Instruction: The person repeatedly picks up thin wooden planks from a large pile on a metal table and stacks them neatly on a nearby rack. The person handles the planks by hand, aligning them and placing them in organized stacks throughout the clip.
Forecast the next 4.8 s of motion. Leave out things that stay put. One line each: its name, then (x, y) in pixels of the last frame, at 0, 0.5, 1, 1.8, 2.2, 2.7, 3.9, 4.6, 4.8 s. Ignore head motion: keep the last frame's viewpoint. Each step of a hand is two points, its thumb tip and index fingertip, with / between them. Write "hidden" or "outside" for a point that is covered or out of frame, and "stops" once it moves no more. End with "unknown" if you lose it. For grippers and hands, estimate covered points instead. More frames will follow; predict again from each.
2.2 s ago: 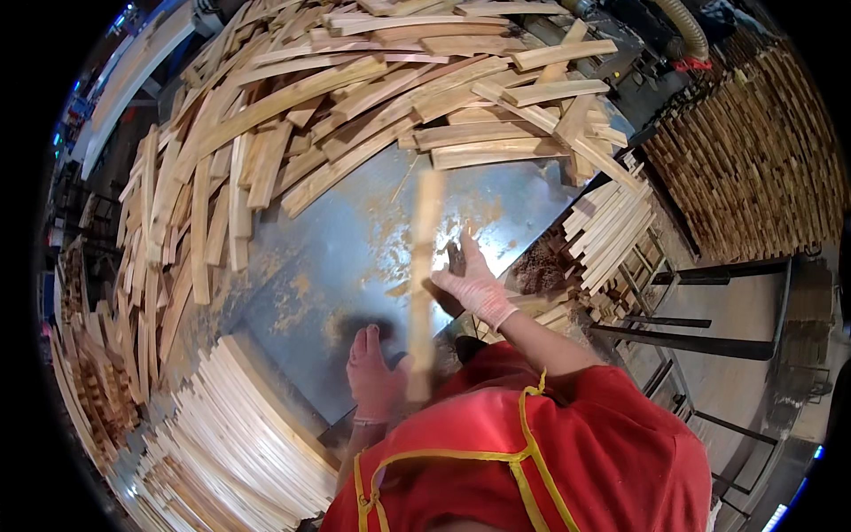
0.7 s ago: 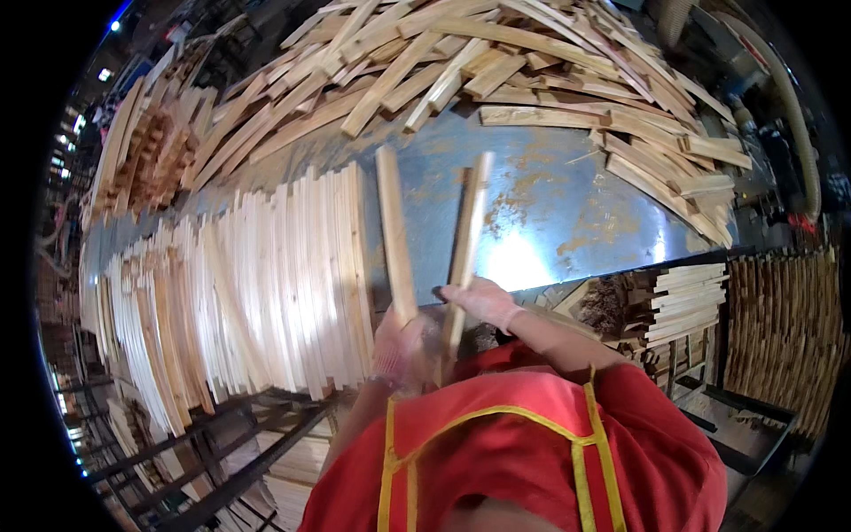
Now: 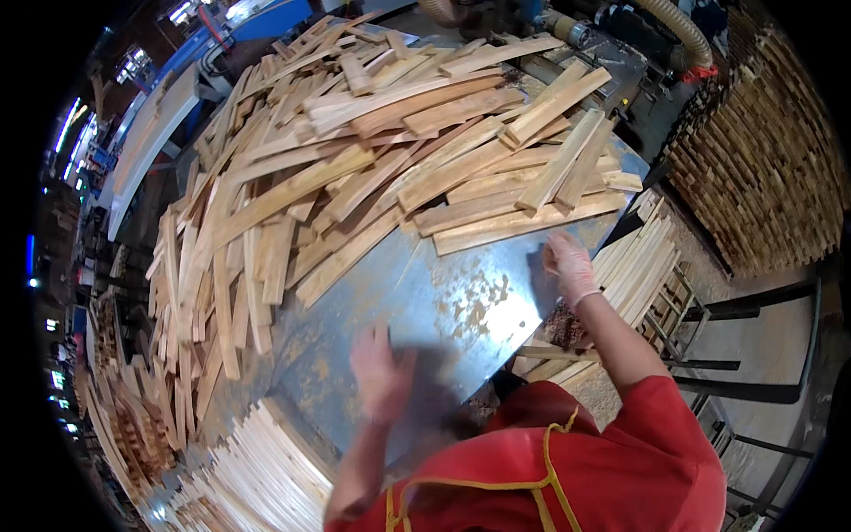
small bunch of wooden planks: (525, 219) (523, 223) (473, 332) (316, 446) (319, 448) (309, 451) hidden hidden hidden
tan wooden plank: hidden hidden (523, 220) (420, 283) (369, 318) (288, 472) hidden hidden hidden
yellowish wooden plank: hidden hidden hidden (376, 310) (312, 323) (331, 440) hidden hidden hidden
reddish wooden plank: hidden hidden hidden hidden hidden hidden (511, 227) (367, 366) (330, 439)
whitish wooden plank: hidden (429, 191) (429, 191) (429, 191) (429, 191) (429, 191) (429, 191) (433, 206) (419, 246)
left hand: (409, 356)/(388, 329) (461, 240)/(454, 209) (434, 433)/(408, 395) (367, 475)/(335, 469) (358, 474)/(340, 458) (295, 471)/(277, 455) (437, 232)/(419, 196) (398, 443)/(382, 431) (380, 487)/(358, 487)
right hand: (546, 238)/(546, 245) (532, 210)/(532, 207) (453, 376)/(445, 374) (365, 342)/(333, 316) (347, 350)/(339, 301) (354, 468)/(349, 440) (608, 271)/(607, 273) (435, 209)/(410, 194) (426, 255)/(416, 239)

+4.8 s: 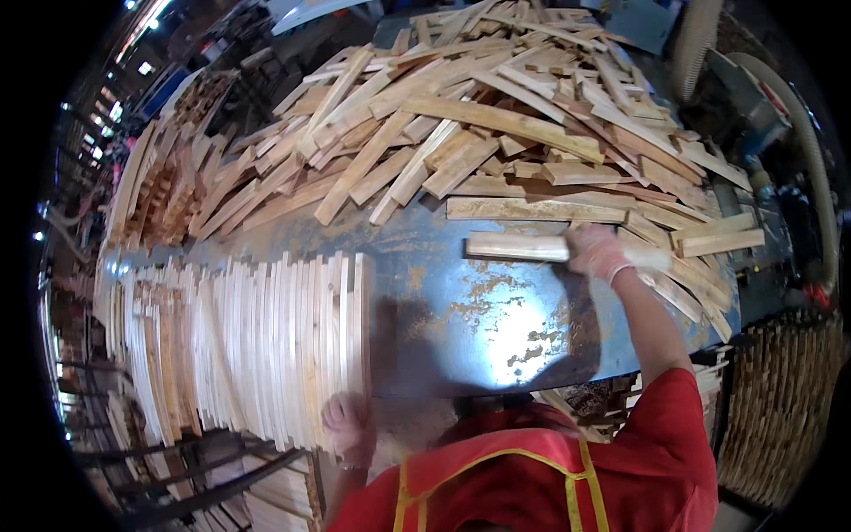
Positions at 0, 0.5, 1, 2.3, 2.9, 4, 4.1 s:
reddish wooden plank: (362, 339) (346, 318) hidden hidden hidden hidden hidden
whitish wooden plank: (565, 249) (367, 325) (367, 347) (367, 347) hidden hidden hidden
bunch of wooden planks: hidden hidden (571, 186) (495, 334) (394, 344) (394, 316) (395, 312)
pale wooden plank: hidden hidden hidden (615, 264) (574, 244) (406, 313) (407, 310)
left hand: (365, 409)/(346, 396) (371, 374)/(357, 352) (515, 116)/(497, 87) (452, 433)/(437, 399) (405, 427)/(374, 402) (408, 364)/(384, 347) (406, 365)/(384, 348)
right hand: (573, 261)/(572, 242) (377, 354)/(382, 357) (662, 194)/(649, 209) (576, 316)/(578, 297) (536, 331)/(569, 294) (371, 231)/(378, 223) (371, 228)/(378, 224)

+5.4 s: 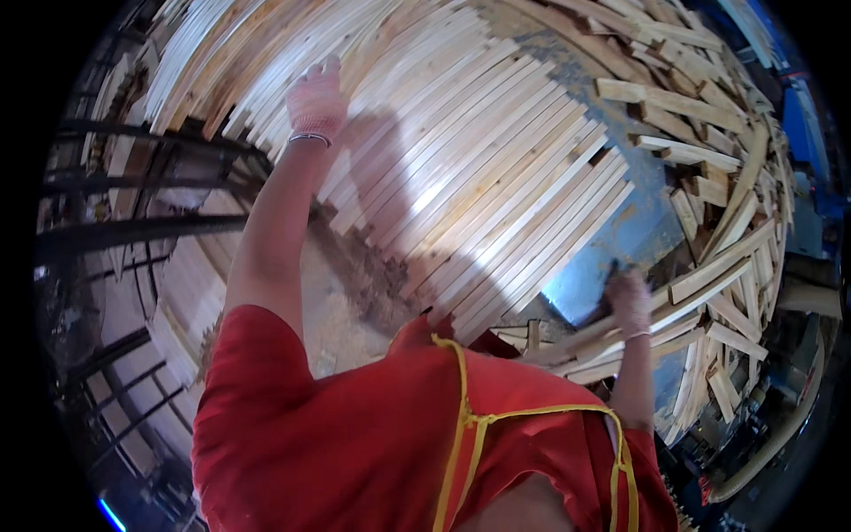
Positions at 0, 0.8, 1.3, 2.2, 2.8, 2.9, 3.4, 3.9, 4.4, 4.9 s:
large bundle of aligned planks: (512, 219) (555, 237) (568, 233) (539, 218) (559, 223) (559, 223) (559, 223) (559, 223) (503, 217) (577, 226)
tan wooden plank: hidden (715, 257) (715, 257) (715, 257) (678, 251) (677, 246) (622, 231) (631, 217) hidden hidden
thin pale wooden plank: hidden hidden hidden hidden hidden hidden (582, 233) (537, 239) (548, 246) hidden
streaked wooden plank: (339, 60) (334, 86) stops
left hand: (337, 91)/(334, 66) (457, 302)/(440, 299) (558, 214)/(523, 185) (474, 166)/(490, 149) (504, 326)/(517, 293) (526, 313)/(541, 277) (547, 281)/(565, 240) (527, 256)/(517, 227) (348, 212)/(363, 216) (475, 198)/(442, 185)
right hand: (609, 302)/(610, 288) (600, 239)/(606, 223) (606, 240)/(611, 227) (569, 262)/(589, 236) (659, 237)/(679, 209) (667, 240)/(687, 217) (586, 251)/(597, 245) (573, 295)/(567, 280) (612, 229)/(614, 219) (616, 225)/(629, 226)

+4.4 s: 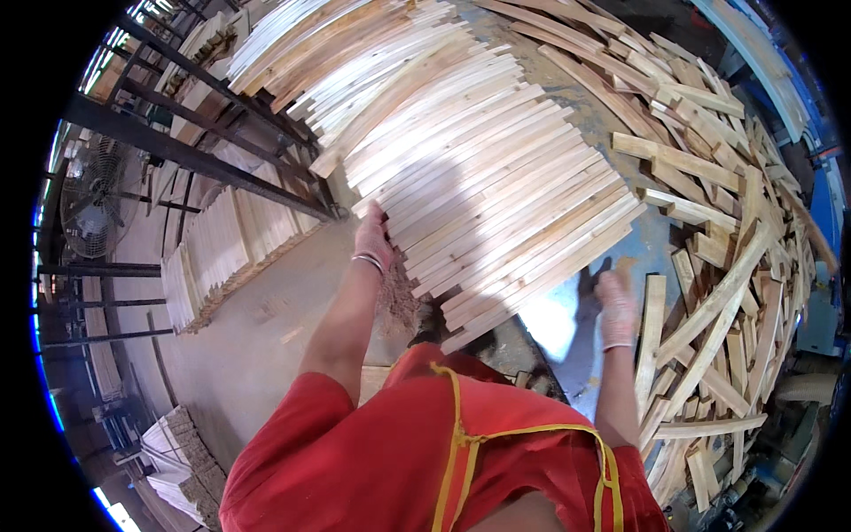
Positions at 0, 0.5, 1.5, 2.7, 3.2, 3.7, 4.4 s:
large bundle of aligned planks: (499, 233) (567, 258) (623, 185) (198, 248) (224, 216) (269, 190) (270, 192)
left hand: (372, 203)/(384, 212) (482, 218)/(459, 203) (537, 200)/(539, 166) (214, 310)/(197, 296) (226, 256)/(227, 257) (270, 217)/(264, 224) (270, 219)/(264, 225)
right hand: (607, 276)/(612, 269) (613, 274)/(628, 282) (665, 289)/(705, 273) (274, 269)/(279, 253) (254, 211)/(269, 215) (302, 193)/(321, 184) (305, 190)/(317, 183)

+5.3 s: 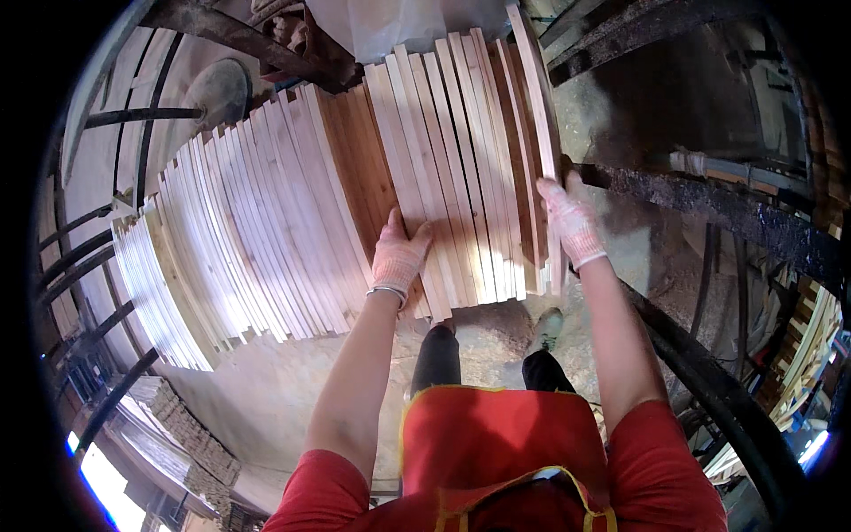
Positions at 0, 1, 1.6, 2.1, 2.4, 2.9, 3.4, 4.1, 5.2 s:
large bundle of aligned planks: (445, 180) (413, 182) (409, 178) (411, 176) (406, 196) stops
left hand: (432, 226)/(395, 208) (497, 249)/(482, 213) (476, 258)/(472, 223) (491, 289)/(488, 254) (500, 295)/(494, 263) (479, 312)/(475, 280) (480, 389)/(474, 364) (488, 391)/(485, 368) (770, 362)/(793, 332)
right hand: (541, 177)/(552, 168) (539, 202)/(559, 169) (546, 196)/(575, 156) (541, 191)/(554, 172) (535, 194)/(556, 183) (562, 226)/(587, 218) (549, 245)/(572, 217) (520, 417)/(525, 386) (691, 461)/(706, 441)

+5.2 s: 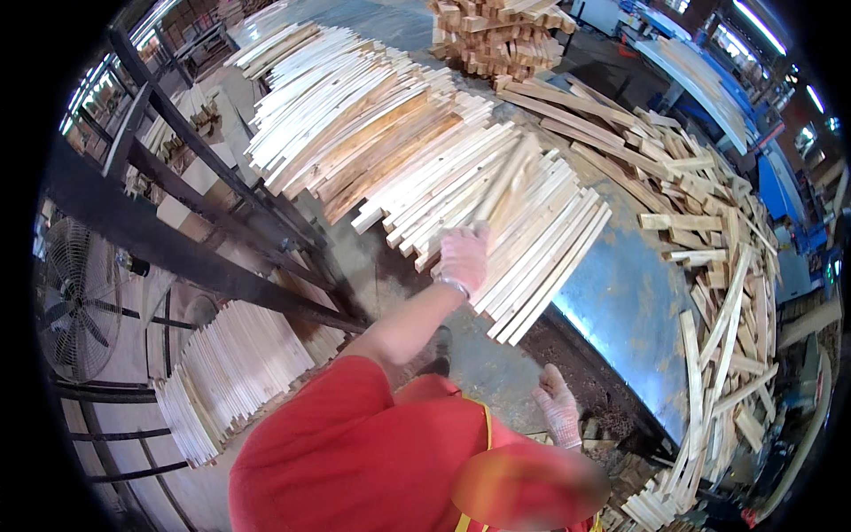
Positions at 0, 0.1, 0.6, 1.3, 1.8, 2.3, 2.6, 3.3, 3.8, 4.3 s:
streaked wooden plank: (495, 197) (507, 205) (386, 108) (378, 130) hidden hidden hidden hidden hidden hidden
pale wooden plank: (693, 379) (693, 379) (693, 379) (693, 379) (693, 379) (685, 372) (630, 339) (575, 250) hidden hidden
pinkish wooden plank: hidden hidden hidden hidden hidden (723, 307) (732, 297) (600, 285) (603, 302) hidden
left hand: (485, 262)/(476, 227) (488, 263)/(477, 234) (363, 150)/(353, 135) (381, 165)/(382, 153) (529, 263)/(537, 239) (589, 340)/(606, 309) (589, 342)/(605, 314) (565, 311)/(568, 287) (593, 327)/(610, 308) (551, 447)/(568, 440)
right hand: (533, 393)/(549, 368) (541, 372)/(556, 347) (540, 307)/(552, 285) (550, 304)/(563, 285) (555, 293)/(552, 290) (656, 344)/(659, 338) (709, 336)/(728, 333) (581, 364)/(582, 346) (545, 449)/(547, 442) (532, 490)/(530, 494)

